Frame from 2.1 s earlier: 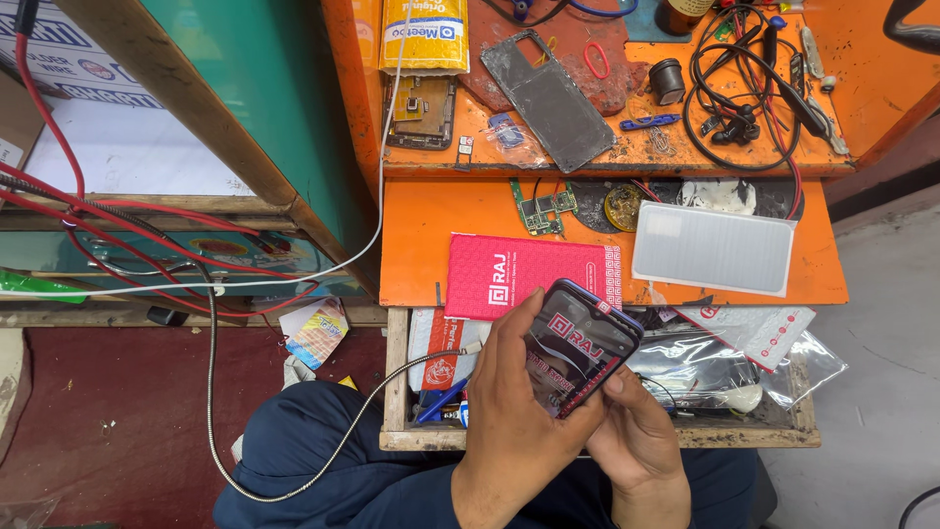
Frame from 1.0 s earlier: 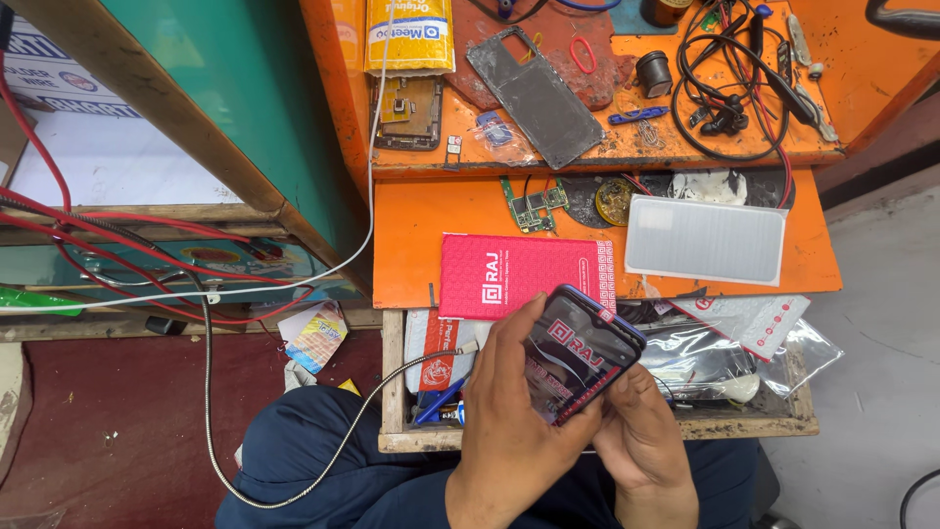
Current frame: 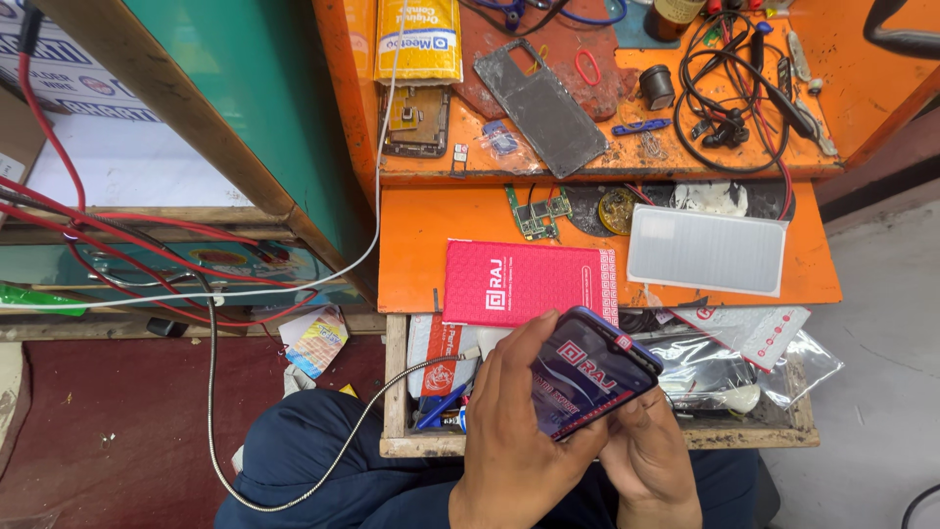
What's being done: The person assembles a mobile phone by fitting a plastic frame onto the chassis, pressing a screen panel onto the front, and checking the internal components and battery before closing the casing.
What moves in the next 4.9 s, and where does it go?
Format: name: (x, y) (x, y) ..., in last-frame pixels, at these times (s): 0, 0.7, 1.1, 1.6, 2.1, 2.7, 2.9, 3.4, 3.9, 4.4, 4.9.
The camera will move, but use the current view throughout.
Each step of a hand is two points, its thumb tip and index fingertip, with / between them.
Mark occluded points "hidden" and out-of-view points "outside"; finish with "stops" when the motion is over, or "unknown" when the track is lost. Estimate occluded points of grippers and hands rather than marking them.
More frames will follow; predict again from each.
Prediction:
blue smartphone with open back: (587, 375) (556, 356) (524, 385) (485, 366) (495, 379) (525, 400) (523, 395) (575, 421) (653, 446) (584, 412) (621, 414)
silver braided charging cable: (267, 508) (267, 508) (267, 508) (267, 508) (267, 508) (267, 508) (267, 508) (267, 508) (216, 528) (239, 524) (295, 497)
left hand: (603, 411)/(543, 314) (600, 408)/(528, 297) (482, 358)/(578, 331) (428, 331)/(501, 291) (420, 327)/(505, 320) (457, 339)/(542, 360) (455, 338)/(542, 349) (553, 440)/(565, 371) (661, 494)/(677, 453) (469, 393)/(490, 362) (262, 327)/(222, 312)
right hand: (631, 401)/(603, 357) (635, 431)/(592, 380) (654, 486)/(602, 427) (542, 486)/(568, 449) (563, 466)/(587, 438) (591, 481)/(609, 462) (597, 479)/(613, 463) (539, 403)/(542, 371) (451, 370)/(449, 344) (393, 406)/(387, 380) (316, 351)/(327, 318)

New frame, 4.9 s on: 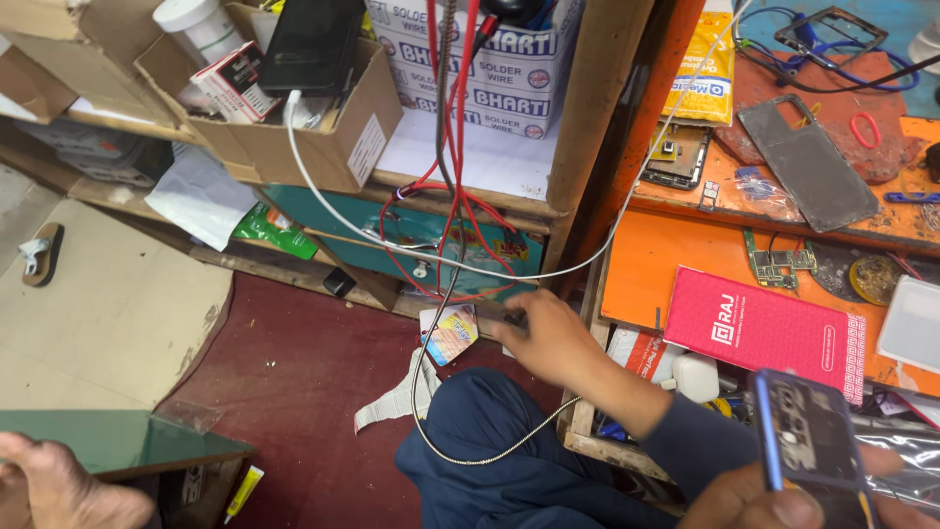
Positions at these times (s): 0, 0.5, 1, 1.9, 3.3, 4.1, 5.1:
blue smartphone with open back: (812, 456) (842, 453) (724, 374) (609, 351) (605, 357) (634, 342) (653, 348)
silver braided charging cable: (464, 463) (435, 449) (382, 397) (517, 410) (522, 402) (520, 410) (509, 415)
left hand: (447, 308)/(414, 289) (487, 312)/(450, 288) (655, 344)/(707, 334) (548, 307)/(617, 289) (594, 339)/(539, 256) (679, 334)/(561, 252) (711, 358)/(623, 264)
right hand: (496, 336)/(504, 310) (657, 370)/(646, 328) (627, 368)/(624, 345) (693, 449)/(716, 439) (687, 457)/(696, 456) (676, 430)/(684, 404) (675, 451)/(669, 436)

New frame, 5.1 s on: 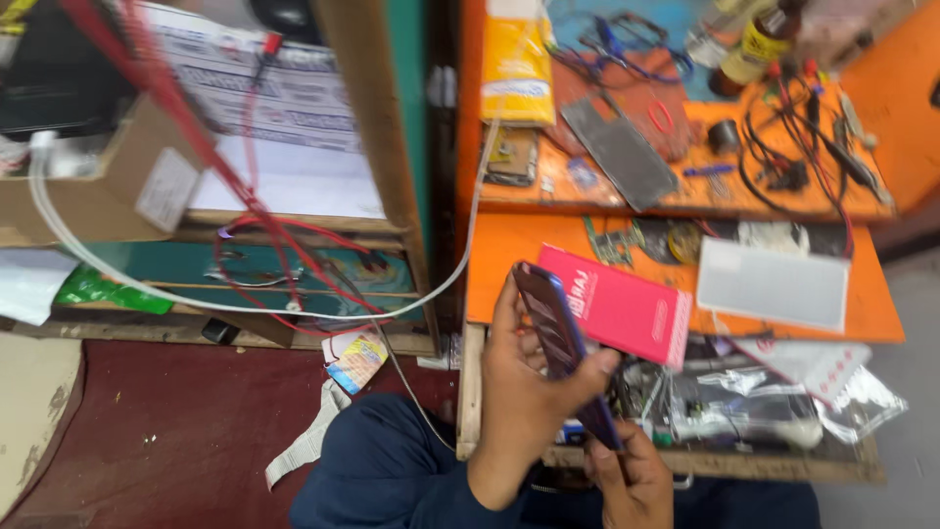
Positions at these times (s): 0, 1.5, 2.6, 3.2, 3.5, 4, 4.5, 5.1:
blue smartphone with open back: (567, 353) (577, 427) (589, 438) (586, 429) (577, 412) (566, 383) (597, 404) (602, 417)
silver braided charging cable: (438, 436) (455, 422) (461, 419) (467, 419) (472, 418) (475, 428) (486, 440) (507, 440)
white earbud case: hidden (657, 381) (667, 385) (666, 382) (660, 351) (645, 311) (662, 314) (675, 352)
left hand: (609, 361)/(527, 276) (564, 433)/(638, 376) (575, 480)/(652, 396) (582, 461)/(644, 374) (572, 425)/(630, 347) (532, 349)/(606, 309) (577, 395)/(634, 334) (592, 441)/(651, 368)
right hand: (599, 448)/(593, 433) (633, 405)/(666, 362) (689, 407)/(692, 375) (703, 380)/(694, 373) (736, 410)/(751, 372) (641, 376)/(616, 356) (663, 369)/(641, 351) (648, 399)/(697, 309)

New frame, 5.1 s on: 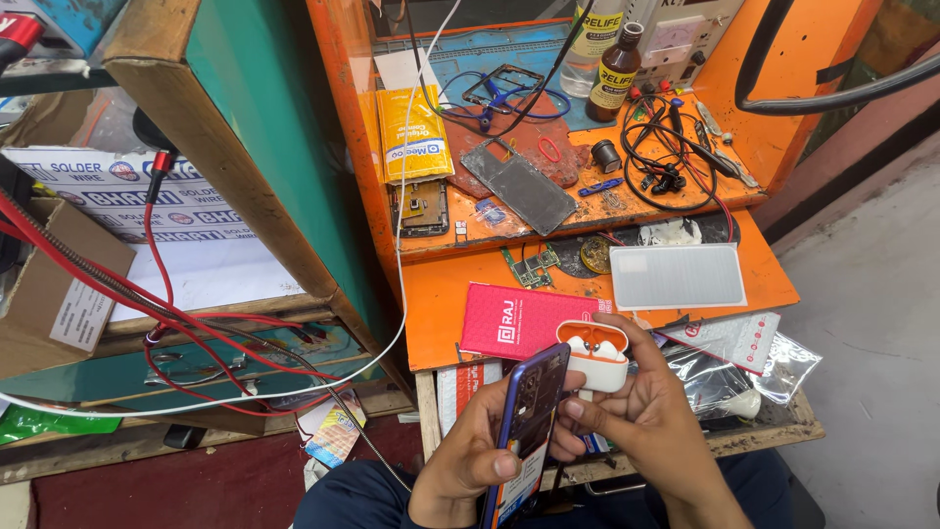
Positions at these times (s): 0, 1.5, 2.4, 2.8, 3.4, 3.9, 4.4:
blue smartphone with open back: (526, 433) (436, 385) (446, 388) (471, 391) (475, 356) (488, 366) (507, 428)
silver braided charging cable: (397, 475) (370, 472) stops
white earbud case: (593, 357) (529, 385) stops
small SIM card tray: (461, 232) (461, 232) (461, 232) (461, 232) hidden hidden (575, 364)
left hand: (509, 458)/(569, 377) (372, 368)/(458, 309) (402, 370)/(432, 322) (468, 356)/(456, 324) (496, 352)/(469, 306) (496, 375)/(505, 321) (493, 456)/(553, 366)
right hand: (573, 407)/(599, 314) (529, 408)/(537, 370) (565, 394)/(566, 342) (444, 264)/(446, 220) (478, 268)/(459, 236) (548, 330)/(522, 303) (591, 396)/(575, 372)

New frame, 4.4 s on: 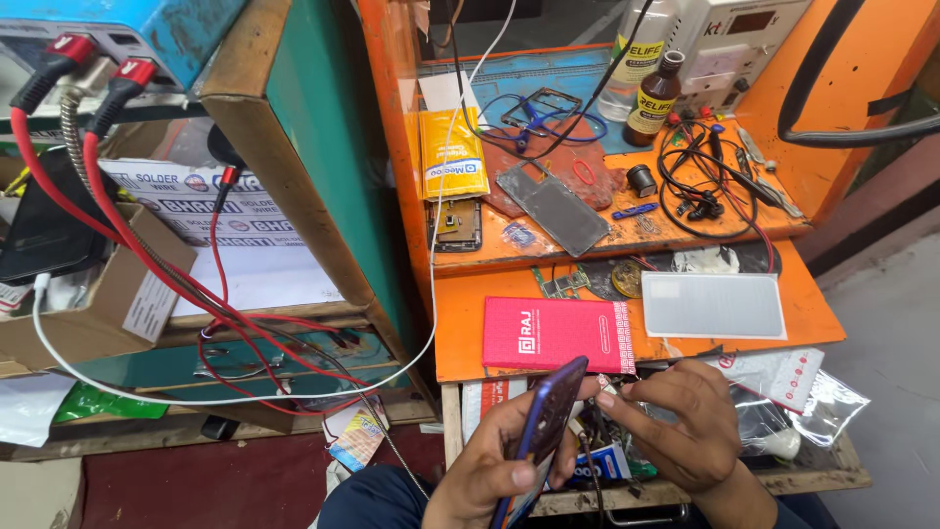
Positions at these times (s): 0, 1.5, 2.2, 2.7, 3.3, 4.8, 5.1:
blue smartphone with open back: (540, 441) (609, 455) (613, 468) (609, 468) (606, 475) (586, 437) (596, 427)
small SIM card tray: (608, 386) (670, 427) (698, 426) (661, 440) hidden hidden hidden
left hand: (527, 463)/(587, 385) (606, 501)/(615, 387) (595, 510)/(646, 418) (604, 482)/(634, 448) (598, 509)/(630, 452) (584, 483)/(601, 412) (604, 476)/(602, 398)
right hand: (624, 418)/(608, 393) (685, 433)/(669, 426) (712, 435)/(691, 422) (667, 452)/(655, 446) (664, 463)/(663, 454) (642, 522)/(628, 411) (768, 504)/(686, 369)

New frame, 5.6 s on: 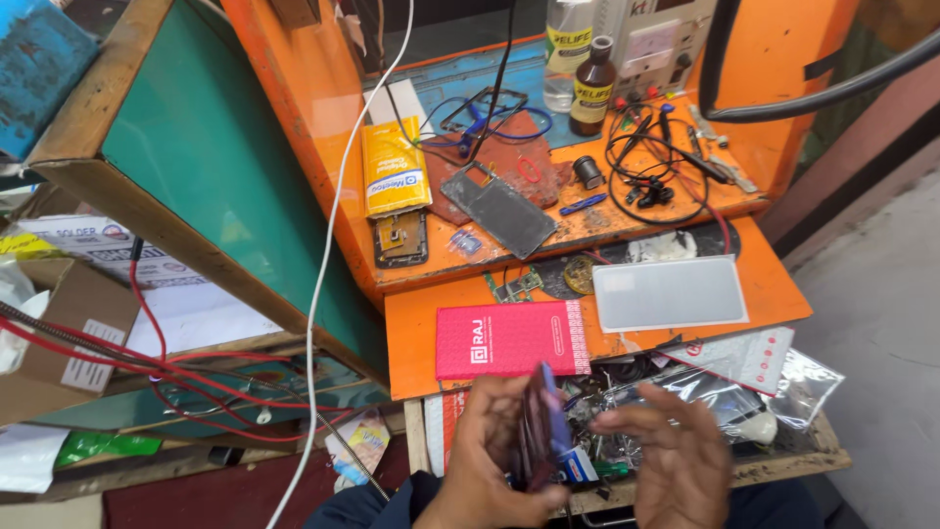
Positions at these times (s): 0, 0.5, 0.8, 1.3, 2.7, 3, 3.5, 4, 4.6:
blue smartphone with open back: (540, 429) (483, 422) (476, 427) (475, 432) (483, 435) (486, 437) (536, 406) (553, 438) (605, 479)
silver braided charging cable: (373, 483) (367, 498) (365, 499) (383, 506) (397, 507) (399, 513) (396, 505) stops
left hand: (556, 491)/(535, 397) (426, 395)/(501, 359) (419, 401)/(492, 360) (421, 408)/(474, 382) (483, 421)/(454, 387) (489, 420)/(453, 387) (510, 419)/(486, 371) (519, 443)/(506, 415) (574, 485)/(572, 462)
right hand: (672, 451)/(667, 401) (523, 509)/(534, 489) (540, 493)/(547, 478) (566, 487)/(584, 449) (564, 487)/(574, 469) (562, 494)/(569, 465) (574, 453)/(574, 415) (573, 459)/(567, 428) (661, 492)/(666, 457)

